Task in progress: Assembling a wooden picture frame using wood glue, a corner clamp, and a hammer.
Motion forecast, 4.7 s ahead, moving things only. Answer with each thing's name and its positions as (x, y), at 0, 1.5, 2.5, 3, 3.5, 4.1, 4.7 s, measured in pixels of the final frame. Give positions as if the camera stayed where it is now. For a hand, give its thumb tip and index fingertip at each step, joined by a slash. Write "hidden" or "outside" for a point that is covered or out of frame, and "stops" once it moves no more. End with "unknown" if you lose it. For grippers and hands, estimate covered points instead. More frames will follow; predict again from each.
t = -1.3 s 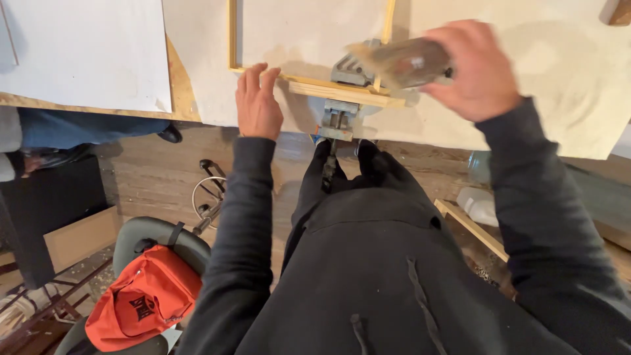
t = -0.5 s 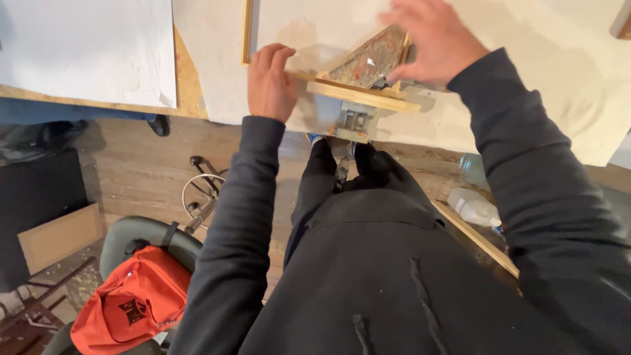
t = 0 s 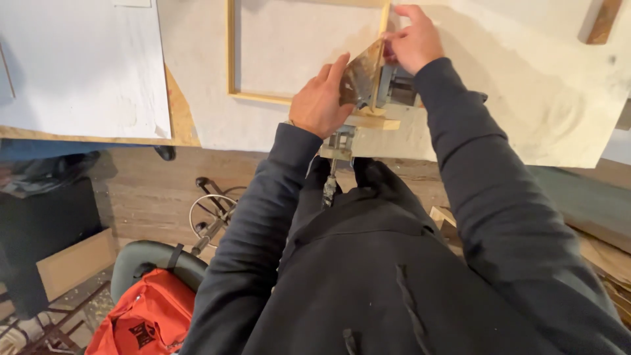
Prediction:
paint-stained triangular block: (365, 75) (365, 83) (361, 87) (362, 89) (363, 87) (362, 89) (358, 79)
grey clamp with black handle: (338, 145) (338, 145) (344, 148) (344, 149) (345, 149) (347, 152) (354, 139)
left hand: (350, 108)/(344, 51) (355, 116)/(349, 75) (356, 110)/(347, 61) (356, 115)/(348, 61) (359, 115)/(348, 67) (356, 116)/(346, 66) (352, 111)/(337, 62)
right hand: (388, 32)/(397, 12) (376, 173)/(390, 163) (353, 188)/(331, 192) (352, 191)/(333, 192) (348, 190)/(330, 188) (331, 185)/(333, 193) (378, 170)/(398, 155)

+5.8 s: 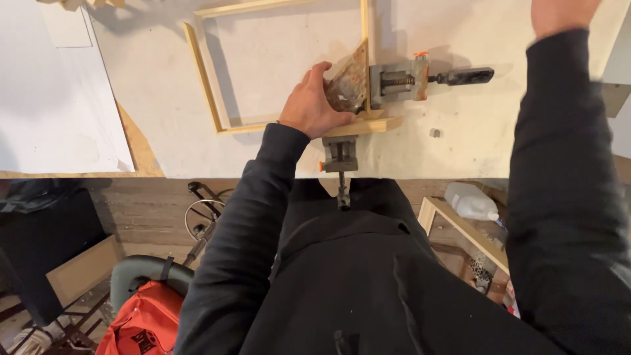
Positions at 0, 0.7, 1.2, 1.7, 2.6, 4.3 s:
paint-stained triangular block: (349, 85) (336, 98) (344, 100) (345, 101) (345, 105) (379, 103)
wooden picture frame: (286, 61) (274, 71) (284, 71) (287, 69) (293, 74) (298, 76)
small bunch of nails: (435, 132) (435, 132) (435, 132) (435, 132) (421, 148) (462, 14)
left hand: (350, 117)/(325, 63) (361, 71)/(356, 55) (365, 73)/(368, 29) (363, 73)/(376, 15) (368, 78)/(379, 21) (384, 83)/(359, 65)

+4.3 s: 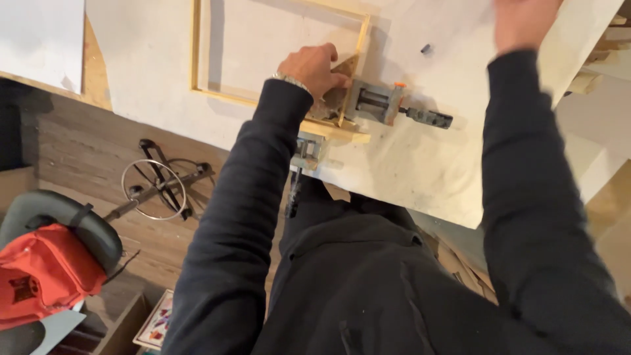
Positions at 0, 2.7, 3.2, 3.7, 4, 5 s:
paint-stained triangular block: (335, 97) hidden hidden (364, 136) stops
wooden picture frame: (276, 54) hidden hidden (374, 88) (381, 88) (304, 91)
grey clamp with black handle: (307, 152) (307, 152) (307, 152) (307, 152) (307, 152) (338, 195)
grey clamp with black handle: (378, 103) (460, 147) (457, 146) (469, 149) (413, 137) (413, 137)

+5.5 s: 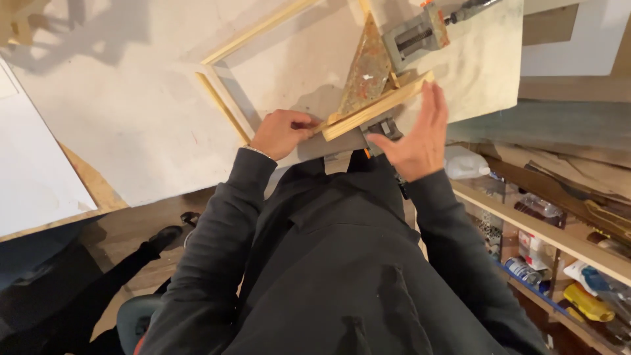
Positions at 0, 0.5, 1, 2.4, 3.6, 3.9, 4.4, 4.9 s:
wooden picture frame: (299, 71) (301, 65) (301, 68) (304, 67) (317, 64) (317, 64) (344, 43) (351, 47)
short mitred wood strip: (379, 106) (367, 111) (341, 121) (359, 113) (500, 101) stops
left hand: (311, 133)/(316, 123) (314, 130)/(313, 124) (315, 129)/(315, 123) (314, 128)/(313, 126) (323, 122)/(322, 118) (424, 75)/(429, 66) (427, 71)/(425, 71) (422, 73)/(416, 76)
right hand: (370, 136)/(429, 87) (368, 132)/(414, 85) (373, 128)/(389, 99) (396, 165)/(405, 160) (401, 161)/(408, 163) (405, 162)/(411, 164) (406, 168)/(413, 165) (405, 166)/(404, 165)

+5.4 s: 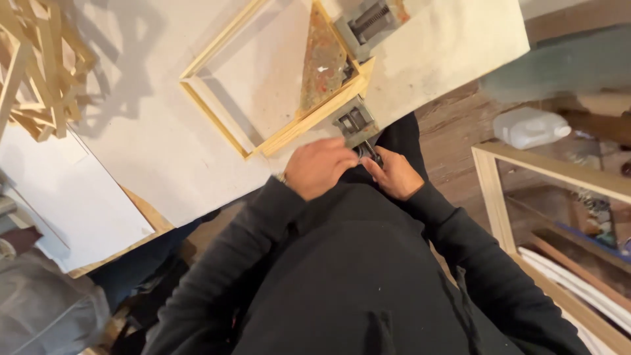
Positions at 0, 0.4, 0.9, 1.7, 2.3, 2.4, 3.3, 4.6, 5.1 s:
paint-stained triangular block: (323, 65) (323, 65) (322, 76) (344, 129) (294, 77) (288, 62) (291, 56) stops
wooden picture frame: (268, 71) (268, 71) (281, 47) (313, 69) (254, 60) (248, 52) (261, 69) stops
short mitred wood strip: (315, 116) (315, 116) (293, 96) (302, 131) (271, 114) (269, 105) (278, 97) stops
grey clamp with black handle: (355, 122) (364, 118) (331, 120) (316, 168) (303, 136) (301, 123) (310, 105) (306, 117) (306, 117)
grey clamp with black handle: (373, 22) (373, 22) (402, 68) (399, 141) (351, 53) (344, 31) (343, 15) stops
small bunch of nails: hidden hidden hidden hidden hidden hidden hidden (305, 198) (324, 196)
left hand: (351, 164)/(352, 164) (334, 185)/(332, 185) (322, 185)/(323, 176) (296, 206)/(294, 196) (308, 174)/(293, 165) (312, 161)/(294, 150) (328, 146)/(302, 132) (323, 187)/(312, 177) (339, 182)/(331, 178)
right hand: (364, 160)/(371, 163) (359, 161)/(366, 167) (440, 94)/(454, 77) (408, 176)/(418, 166) (388, 63)/(379, 45) (381, 35)/(370, 17) outside (334, 168)/(331, 152) (349, 168)/(348, 157)

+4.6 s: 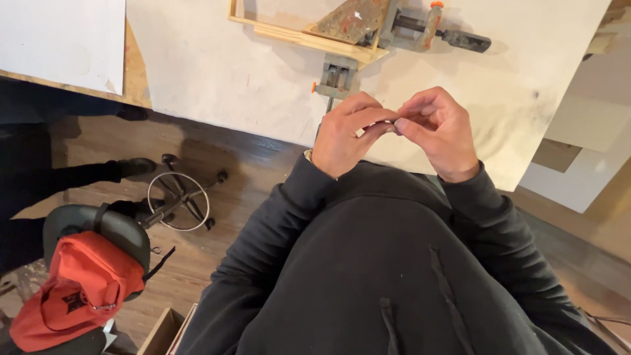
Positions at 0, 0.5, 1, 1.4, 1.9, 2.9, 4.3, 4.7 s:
small bunch of nails: (390, 123) (399, 135) (407, 141) (410, 143) (411, 144) (398, 127) (440, 104) (440, 104)
left hand: (390, 130)/(396, 113) (395, 137)/(397, 127) (404, 140)/(404, 133) (405, 143)/(407, 136) (403, 143)/(401, 139) (396, 132)/(393, 127) (371, 131)/(372, 128) (366, 127)/(367, 123)
right hand: (402, 122)/(409, 107) (407, 131)/(411, 122) (418, 136)/(426, 127) (418, 138)/(431, 131) (415, 139)/(417, 132) (399, 132)/(394, 136) (382, 132)/(377, 136) (379, 133)/(373, 135)

